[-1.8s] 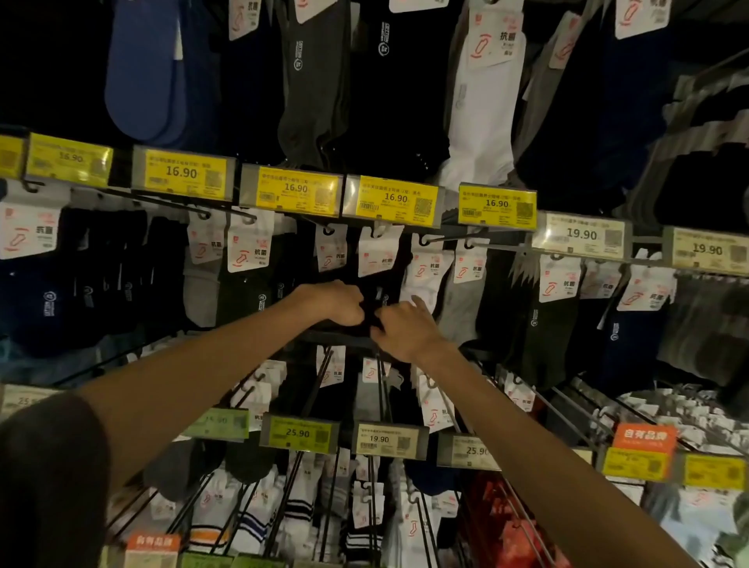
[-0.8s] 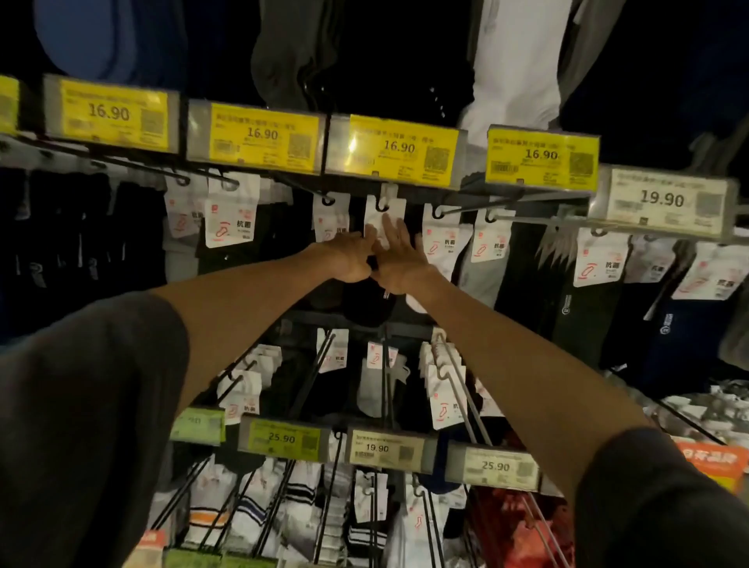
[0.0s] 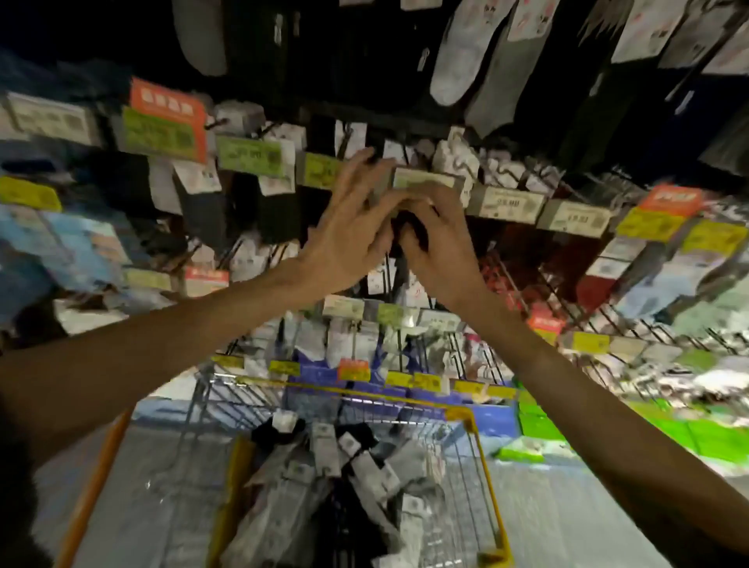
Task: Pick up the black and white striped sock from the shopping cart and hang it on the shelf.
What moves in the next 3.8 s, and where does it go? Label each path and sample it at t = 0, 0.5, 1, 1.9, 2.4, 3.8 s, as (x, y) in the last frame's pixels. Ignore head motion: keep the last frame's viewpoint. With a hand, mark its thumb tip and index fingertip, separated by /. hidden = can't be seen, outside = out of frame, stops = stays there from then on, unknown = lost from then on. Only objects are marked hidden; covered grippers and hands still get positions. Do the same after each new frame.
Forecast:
black socks with white stripes: hidden (355, 495) (369, 523) (363, 501) (359, 487) (344, 441)
black socks with white stripes: hidden hidden hidden hidden (337, 496) (325, 458)
left hand: (388, 216)/(398, 193) (347, 445)/(353, 429) (353, 513)/(367, 483) (365, 476)/(362, 468) (360, 482)/(363, 467) (347, 433)/(349, 405)
right hand: (409, 223)/(402, 206) (375, 466)/(370, 459) (369, 537)/(379, 493) (375, 465)/(380, 473) (372, 435)/(370, 439) (373, 460)/(389, 461)

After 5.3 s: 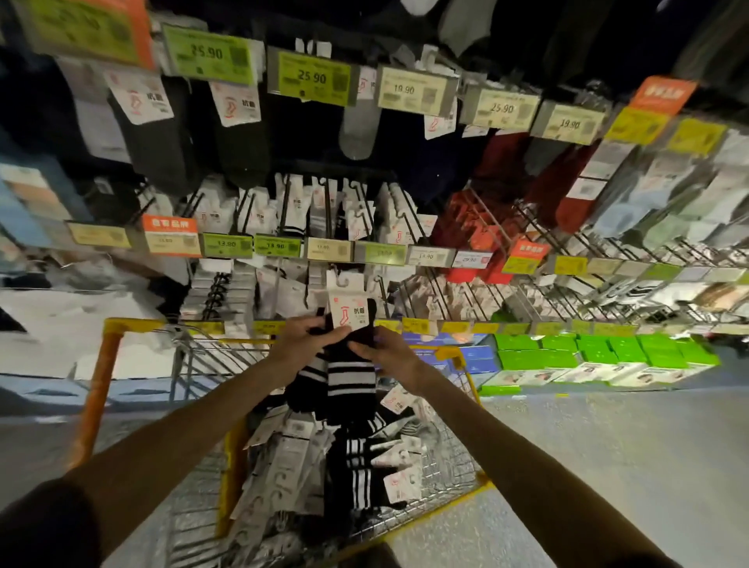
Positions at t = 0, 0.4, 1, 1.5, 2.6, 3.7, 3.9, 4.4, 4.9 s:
black socks with white stripes: (351, 363) (372, 340) (381, 306) (381, 298) (377, 283) (371, 315) (387, 317) (384, 294) (379, 294)
black socks with white stripes: (309, 375) (328, 359) (336, 332) (332, 325) (339, 302) (336, 347) (326, 351) (341, 329) (336, 323)
left hand: (348, 328)/(346, 324) (357, 329)/(351, 324) (358, 306)/(354, 298) (358, 296)/(355, 291) (344, 273)/(336, 268) (333, 315)/(329, 305) (313, 315)/(320, 301) (351, 292)/(356, 295) (351, 290)/(348, 291)
right hand: (357, 351)/(358, 339) (364, 341)/(373, 331) (372, 320)/(370, 298) (371, 285)/(369, 284) (379, 281)/(380, 277) (376, 320)/(375, 317) (390, 317)/(390, 312) (382, 289)/(383, 284) (378, 285)/(378, 288)

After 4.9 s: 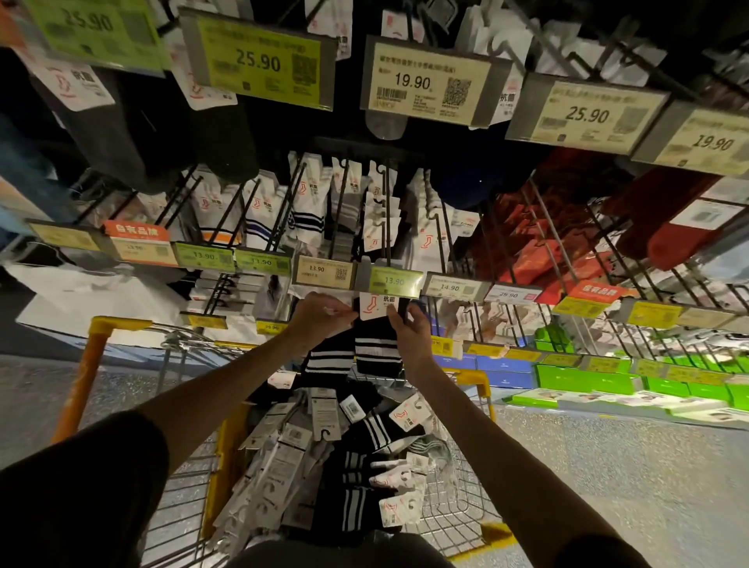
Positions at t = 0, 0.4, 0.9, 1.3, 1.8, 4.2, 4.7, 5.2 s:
black socks with white stripes: (377, 340) (375, 310) (375, 248) (375, 248) (375, 248) hidden hidden hidden
black socks with white stripes: (330, 355) (332, 336) (338, 341) (353, 368) (366, 358) hidden (373, 221) (373, 221)
left hand: (353, 315)/(349, 315) (352, 305)/(345, 295) (341, 322)/(352, 315) (355, 343)/(367, 302) (370, 323)/(370, 319) unknown
right hand: (387, 311)/(388, 313) (391, 297)/(396, 289) (395, 302)/(397, 297) (365, 349)/(366, 349) (378, 336)/(379, 326) unknown

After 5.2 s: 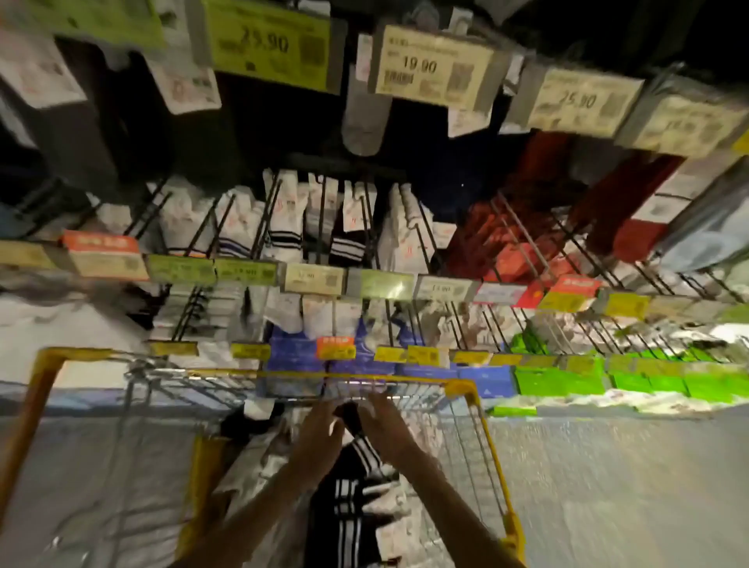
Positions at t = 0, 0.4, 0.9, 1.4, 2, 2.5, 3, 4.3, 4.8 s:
black socks with white stripes: (357, 541) (357, 541) (364, 544) (358, 548) (342, 544) (326, 536) (320, 526) (362, 505) (340, 431)
black socks with white stripes: (353, 506) (353, 506) (353, 506) (353, 506) (357, 521) (361, 532) (359, 530) (371, 455) (369, 409)
black socks with white stripes: (353, 488) (353, 488) (353, 488) (353, 488) (353, 488) (353, 488) (357, 503) (387, 449) (379, 400)
left hand: (342, 412)/(339, 402) (320, 504)/(321, 491) (362, 551)/(361, 518) (351, 567)/(353, 526) (367, 533)/(359, 516) (342, 512)/(337, 499) (328, 498)/(310, 468) (383, 416)/(376, 403) (364, 372)/(357, 373)
right hand: (358, 412)/(358, 399) (383, 509)/(380, 493) (380, 557)/(370, 509) (387, 547)/(376, 524) (359, 476)/(360, 481) (389, 530)/(402, 507) (383, 514)/(393, 519) (392, 416)/(402, 420) (387, 384)/(385, 377)

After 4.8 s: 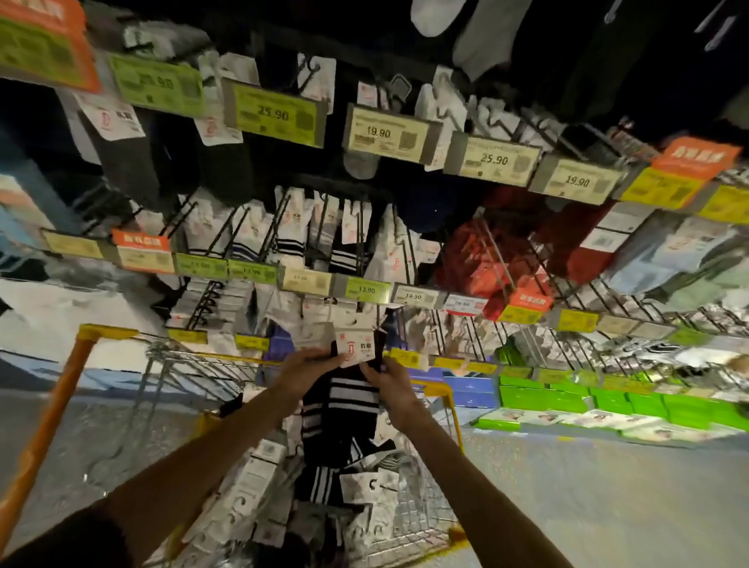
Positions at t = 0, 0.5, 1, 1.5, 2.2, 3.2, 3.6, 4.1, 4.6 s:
black socks with white stripes: (318, 404) (312, 388) (306, 377) (306, 369) (310, 422) (312, 370) (310, 362) (312, 360) (301, 360)
black socks with white stripes: (346, 392) (333, 363) (345, 344) (349, 325) (339, 372) (361, 337) (352, 326) (355, 313) (365, 242)
black socks with white stripes: (355, 384) (338, 348) (360, 324) (366, 297) (363, 227) stops
left hand: (344, 359)/(339, 361) (336, 337)/(331, 333) (338, 328)/(333, 323) (342, 314)/(337, 310) (331, 378)/(301, 328) (298, 342)/(317, 342) (314, 325)/(328, 322) (309, 323)/(326, 314) (296, 331)/(307, 325)
right hand: (362, 371)/(361, 365) (352, 340)/(356, 338) (360, 323)/(361, 322) (363, 312)/(361, 311) (336, 369)/(339, 362) (366, 325)/(368, 322) (359, 308)/(364, 306) (362, 309)/(364, 304) (365, 313)/(362, 315)

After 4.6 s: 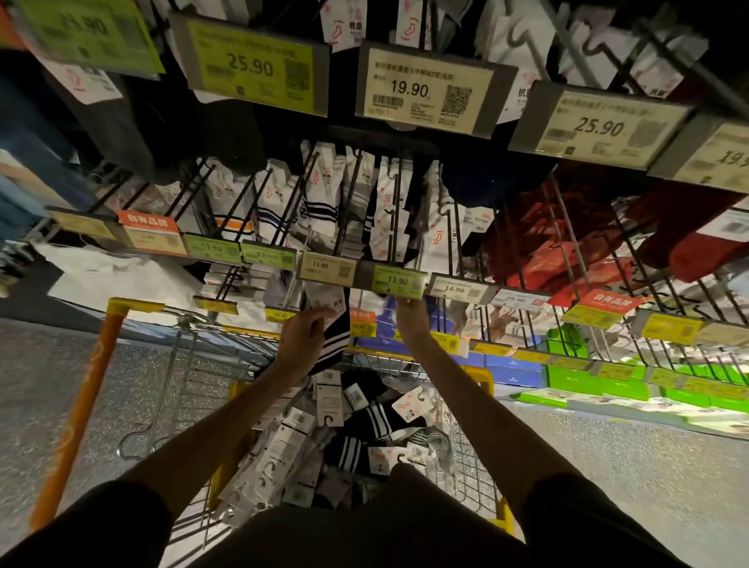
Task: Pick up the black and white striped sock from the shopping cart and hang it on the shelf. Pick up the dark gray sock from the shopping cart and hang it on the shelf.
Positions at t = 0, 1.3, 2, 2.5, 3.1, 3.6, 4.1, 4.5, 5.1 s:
black socks with white stripes: (331, 334) (372, 333) (385, 251) (385, 251) (385, 251) hidden hidden hidden hidden
black socks with white stripes: (357, 454) (357, 454) (357, 454) (357, 454) (357, 454) (365, 464) (359, 482) (341, 471) (333, 469)
black socks with white stripes: (384, 417) (384, 417) (384, 417) (384, 417) (384, 417) (384, 417) (384, 417) (383, 419) (372, 444)
left hand: (319, 319)/(331, 312) (363, 314)/(357, 304) (363, 296)/(351, 287) (346, 373)/(351, 369) (334, 453)/(334, 446) (357, 482)/(365, 445) (375, 486)/(378, 458) (347, 456)/(337, 439) (331, 452)/(339, 431)
right hand: (398, 298)/(394, 301) (388, 316)/(389, 305) (411, 296)/(410, 298) (401, 409)/(394, 411) (377, 460)/(375, 447) (383, 478)/(392, 440) (371, 471)/(374, 457) (381, 449)/(373, 413) (378, 447)/(368, 425)

